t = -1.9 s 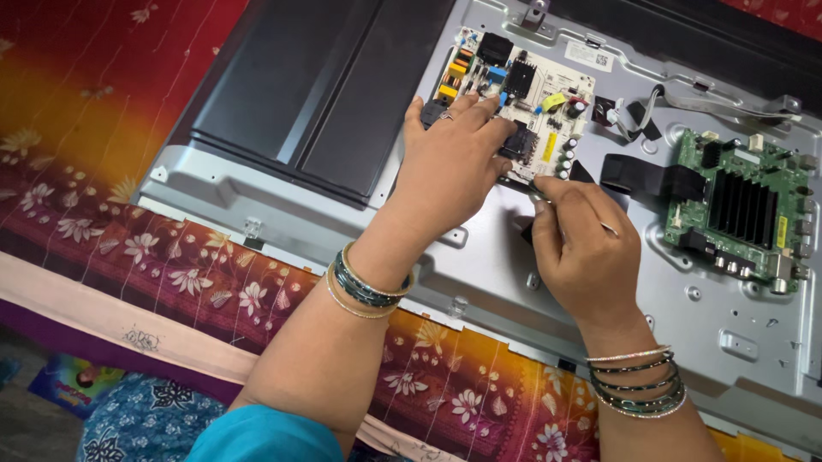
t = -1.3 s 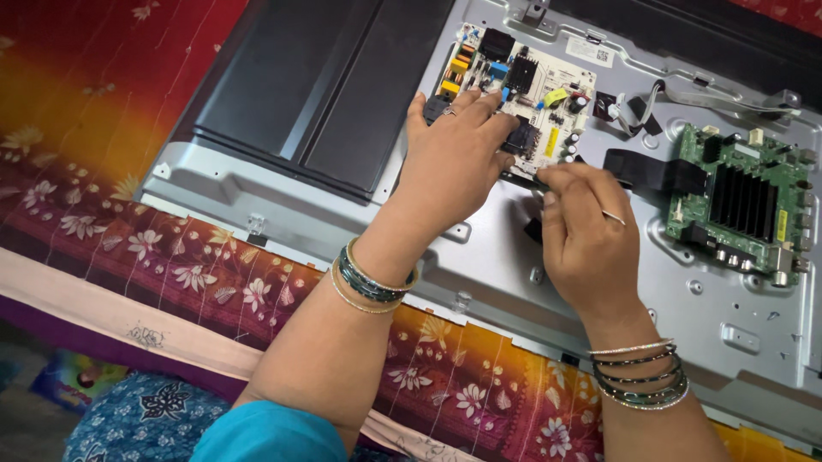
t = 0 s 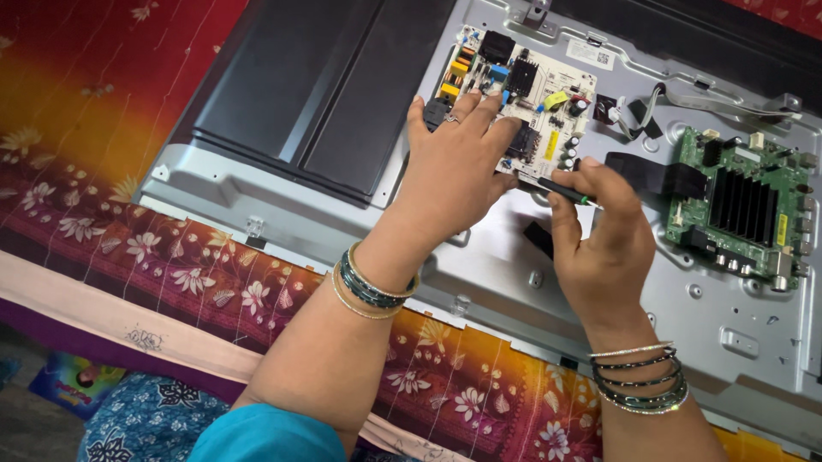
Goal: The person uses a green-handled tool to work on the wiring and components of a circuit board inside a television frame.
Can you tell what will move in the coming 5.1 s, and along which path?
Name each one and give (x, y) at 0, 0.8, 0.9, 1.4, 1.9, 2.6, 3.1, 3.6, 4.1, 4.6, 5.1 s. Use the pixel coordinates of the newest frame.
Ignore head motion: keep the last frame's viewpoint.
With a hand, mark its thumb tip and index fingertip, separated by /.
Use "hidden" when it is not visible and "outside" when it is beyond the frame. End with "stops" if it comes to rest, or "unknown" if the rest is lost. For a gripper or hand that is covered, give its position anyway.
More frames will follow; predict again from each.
green and black handled screwdriver: (563, 191) (557, 194) (559, 194) (557, 191) (562, 189) (548, 192) (555, 187) (549, 188) (547, 194) (527, 188) (521, 186)
left hand: (512, 180)/(515, 120) (508, 175)/(514, 122) (511, 175)/(521, 123) (512, 171)/(521, 165) (515, 177)/(520, 169) (511, 172)/(520, 162) (511, 173)/(520, 165) (512, 173)/(518, 166) (509, 172)/(515, 170) (503, 173)/(517, 167) (500, 163)/(517, 166)
right hand: (553, 197)/(589, 166) (544, 200)/(575, 170) (548, 198)/(573, 171) (547, 199)/(571, 169) (556, 197)/(609, 168) (545, 200)/(574, 181) (552, 194)/(579, 180) (552, 196)/(575, 190) (543, 202)/(569, 180) (541, 204)/(536, 179) (545, 212)/(533, 188)

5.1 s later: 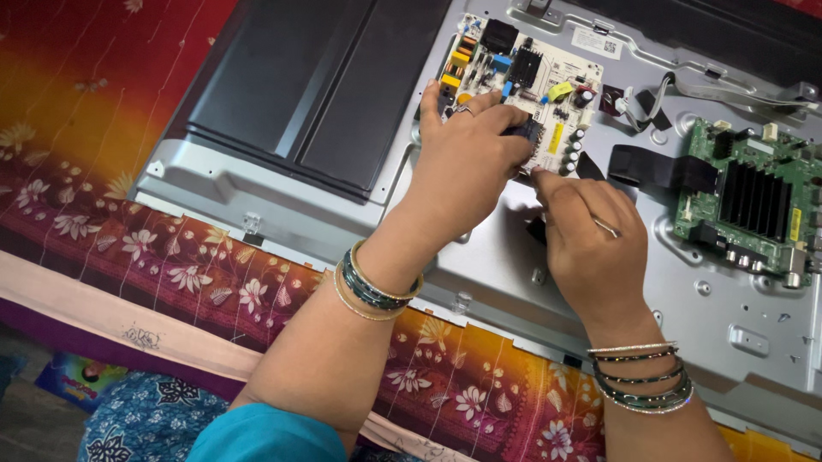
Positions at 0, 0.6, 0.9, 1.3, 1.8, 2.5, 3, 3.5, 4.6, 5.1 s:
right hand: (551, 207)/(539, 182) (553, 204)/(541, 175) (547, 198)/(540, 176) (545, 194)/(540, 176) (553, 203)/(541, 177) (545, 194)/(544, 183) (547, 192)/(546, 183) (548, 192)/(546, 187) (555, 188)/(547, 178) (553, 188)/(557, 189)

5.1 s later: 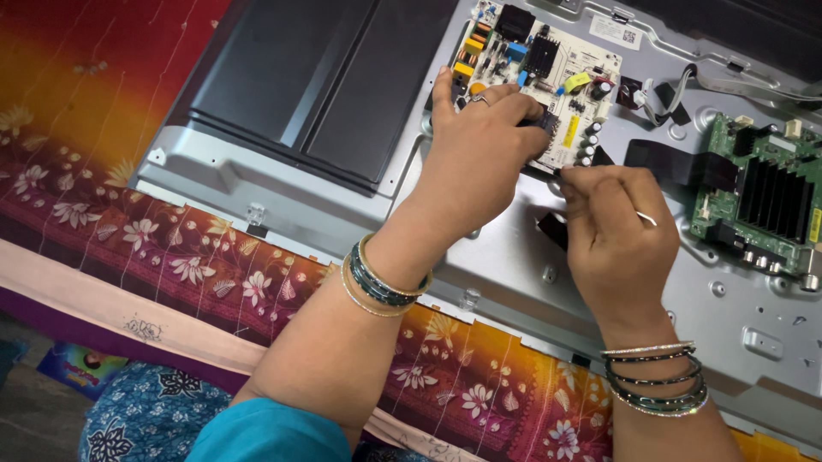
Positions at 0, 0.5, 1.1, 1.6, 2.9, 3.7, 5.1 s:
left hand: (512, 144)/(535, 152) (510, 144)/(534, 151) (518, 135)/(529, 132) (513, 132)/(512, 100) (515, 135)/(517, 102) (514, 135)/(515, 102) (587, 192)/(570, 35)
right hand: (568, 184)/(572, 185) (567, 185)/(570, 179) (568, 186)/(572, 174) (566, 193)/(559, 171) (564, 189)/(558, 169) (561, 188)/(557, 168) (562, 202)/(562, 191)

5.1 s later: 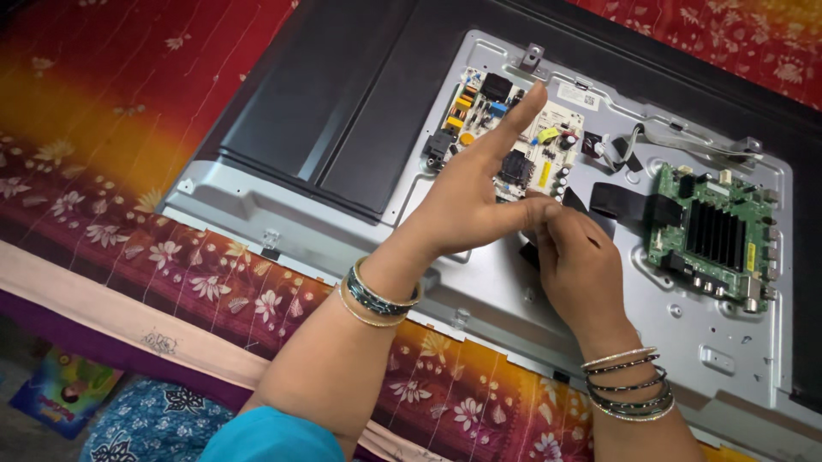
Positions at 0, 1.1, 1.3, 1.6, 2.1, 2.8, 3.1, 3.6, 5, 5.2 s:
left hand: (554, 211)/(534, 93) (554, 205)/(549, 106) (555, 205)/(550, 107) (548, 188)/(544, 110) (532, 205)/(531, 149) (533, 207)/(529, 155) (533, 206)/(529, 154) (526, 221)/(528, 162) (522, 228)/(534, 162) (523, 228)/(536, 162)
right hand: (538, 224)/(537, 214) (536, 224)/(539, 215) (535, 225)/(539, 216) (567, 212)/(566, 196) (641, 253)/(641, 231) (602, 223)/(602, 207) (609, 231)/(612, 216) (621, 268)/(623, 256) (559, 211)/(564, 195) (561, 211)/(564, 195)

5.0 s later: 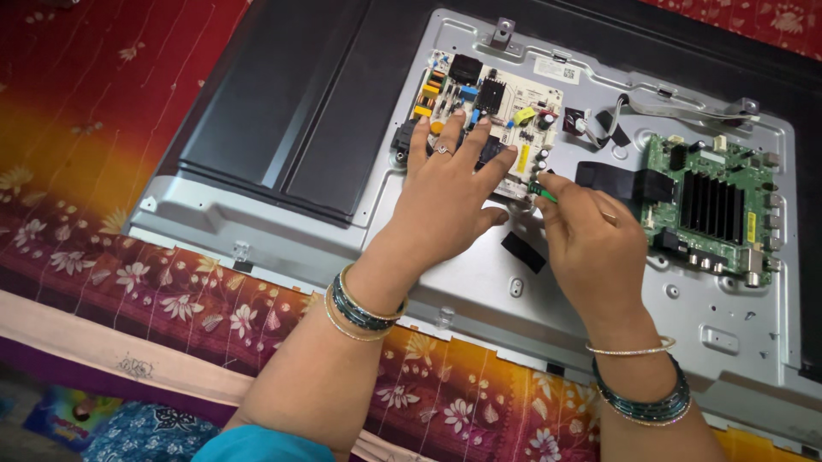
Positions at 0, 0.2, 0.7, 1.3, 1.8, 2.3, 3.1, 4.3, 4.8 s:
right hand: (540, 200)/(544, 184) (542, 200)/(544, 184) (541, 197)/(545, 179) (545, 194)/(548, 177) (546, 193)/(546, 172) (544, 195)/(546, 172) (548, 194)/(544, 176) (550, 192)/(543, 169) (549, 191)/(544, 165)

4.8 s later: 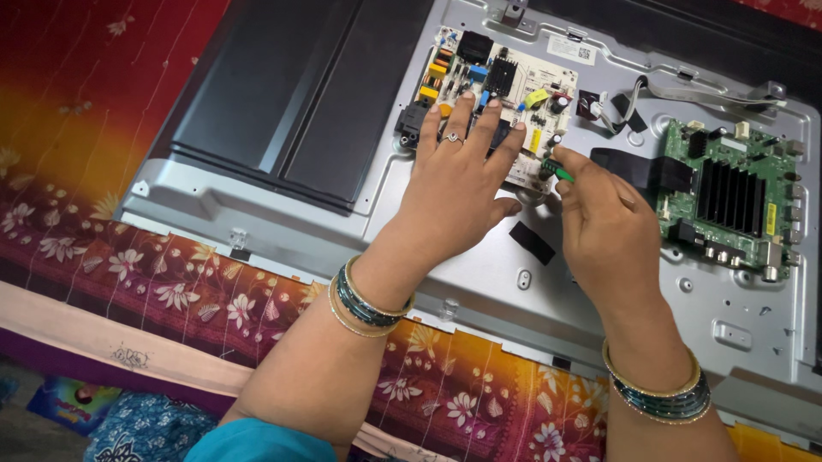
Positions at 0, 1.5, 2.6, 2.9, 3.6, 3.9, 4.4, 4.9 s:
green and black handled screwdriver: (560, 172) (551, 171) (569, 172) (579, 170) (571, 169) (560, 173) (556, 179) (556, 171)
right hand: (564, 182)/(559, 154) (560, 185)/(556, 151) (562, 183)/(590, 154) (577, 171)/(625, 144) (581, 165)/(612, 160) (556, 180)/(567, 167) (567, 185)/(565, 178) (573, 176)/(568, 166)

